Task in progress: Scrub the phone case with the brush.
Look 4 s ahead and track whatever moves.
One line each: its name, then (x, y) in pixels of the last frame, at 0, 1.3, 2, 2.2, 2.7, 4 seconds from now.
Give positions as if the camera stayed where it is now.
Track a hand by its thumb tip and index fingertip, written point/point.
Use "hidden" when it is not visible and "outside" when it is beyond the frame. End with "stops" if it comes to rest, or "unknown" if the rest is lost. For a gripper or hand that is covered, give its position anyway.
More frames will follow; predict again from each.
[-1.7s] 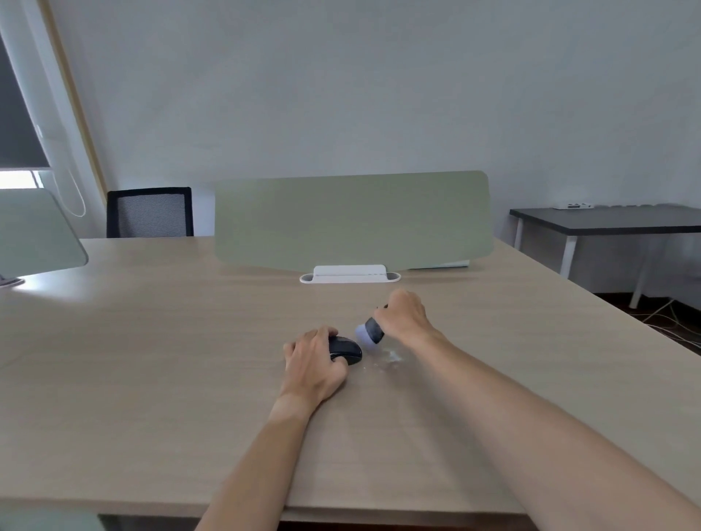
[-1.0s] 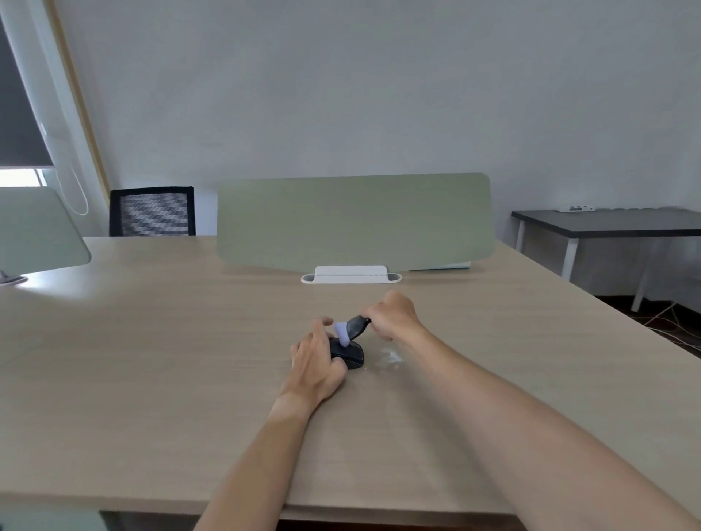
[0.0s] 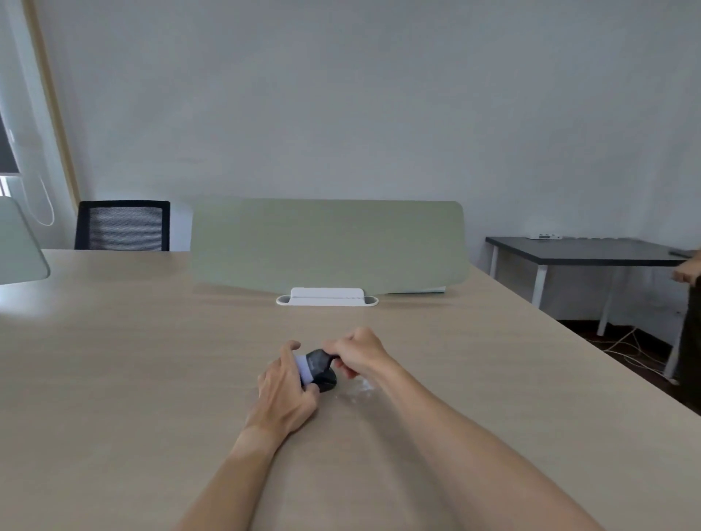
black brush with pale lavender bristles: (317, 362) (340, 350) (322, 363) (331, 359) (339, 347) (335, 360)
left hand: (306, 386)/(306, 351) (312, 389)/(297, 352) (313, 390)/(312, 386) (319, 386)/(313, 368) (330, 386)/(314, 362) (325, 381)/(319, 369)
right hand: (328, 349)/(339, 359) (347, 332)/(350, 343) (332, 343)/(334, 353) (340, 340)/(344, 350) (344, 339)/(353, 341) (351, 349)/(351, 354)

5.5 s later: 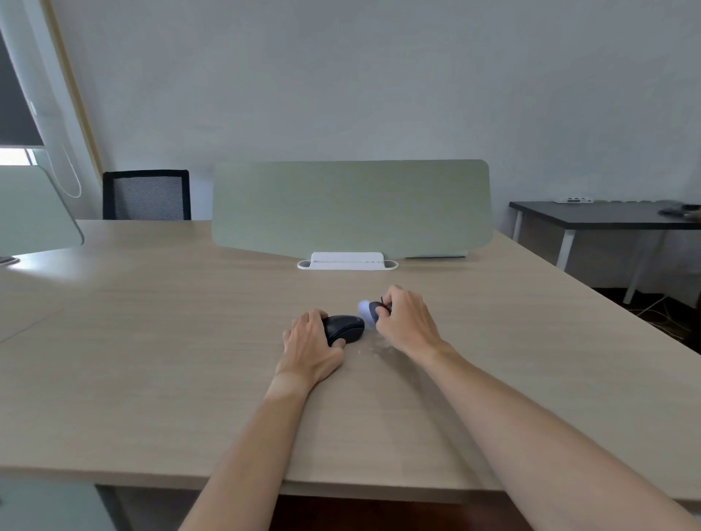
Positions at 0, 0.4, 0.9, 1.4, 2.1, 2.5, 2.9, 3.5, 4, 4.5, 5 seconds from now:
black brush with pale lavender bristles: (375, 312) (368, 312) (351, 313) (332, 323) (355, 302) (351, 306) (363, 310) (363, 307) (358, 314) (371, 321) (369, 320)
left hand: (340, 339)/(326, 321) (341, 340)/(326, 321) (341, 341)/(315, 303) (344, 340)/(311, 298) (342, 339)/(310, 297) (344, 339)/(313, 300) (341, 339)/(328, 317) (325, 344)/(333, 316) (361, 338)/(345, 324) (336, 335)/(343, 316) (351, 334)/(348, 326)
right hand: (386, 310)/(390, 312) (375, 304)/(379, 309) (361, 304)/(360, 306) (336, 305)/(347, 316) (361, 286)/(367, 290) (361, 293)/(370, 301) (375, 294)/(378, 306) (379, 294)/(382, 304) (376, 303)/(380, 303) (389, 308)/(392, 312) (378, 306)/(381, 311)

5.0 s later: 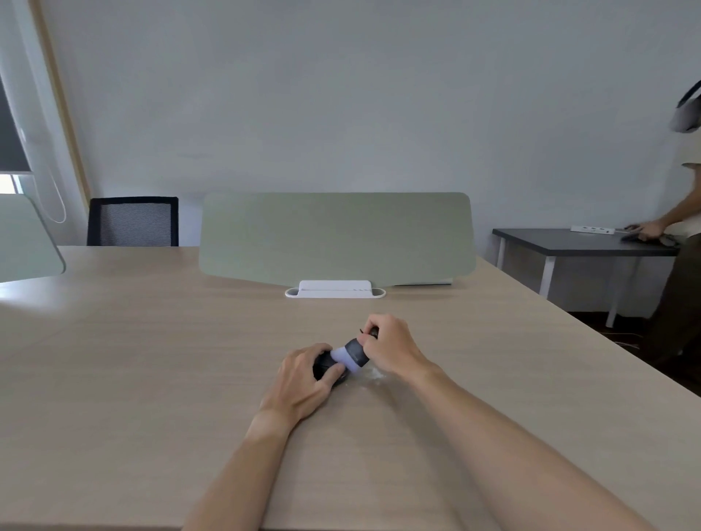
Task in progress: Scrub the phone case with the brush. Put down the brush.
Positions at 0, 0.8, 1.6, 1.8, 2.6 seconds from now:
black brush with pale lavender bristles: (356, 351) (354, 349) (349, 349) (359, 343) (392, 366)
left hand: (338, 366)/(335, 357) (345, 370)/(333, 349) (338, 377)/(328, 335) (341, 378)/(330, 338) (346, 374)/(341, 351)
right hand: (365, 337)/(367, 342) (363, 335)/(363, 340) (359, 331)/(357, 339) (365, 335)/(374, 339) (411, 387)/(398, 373)

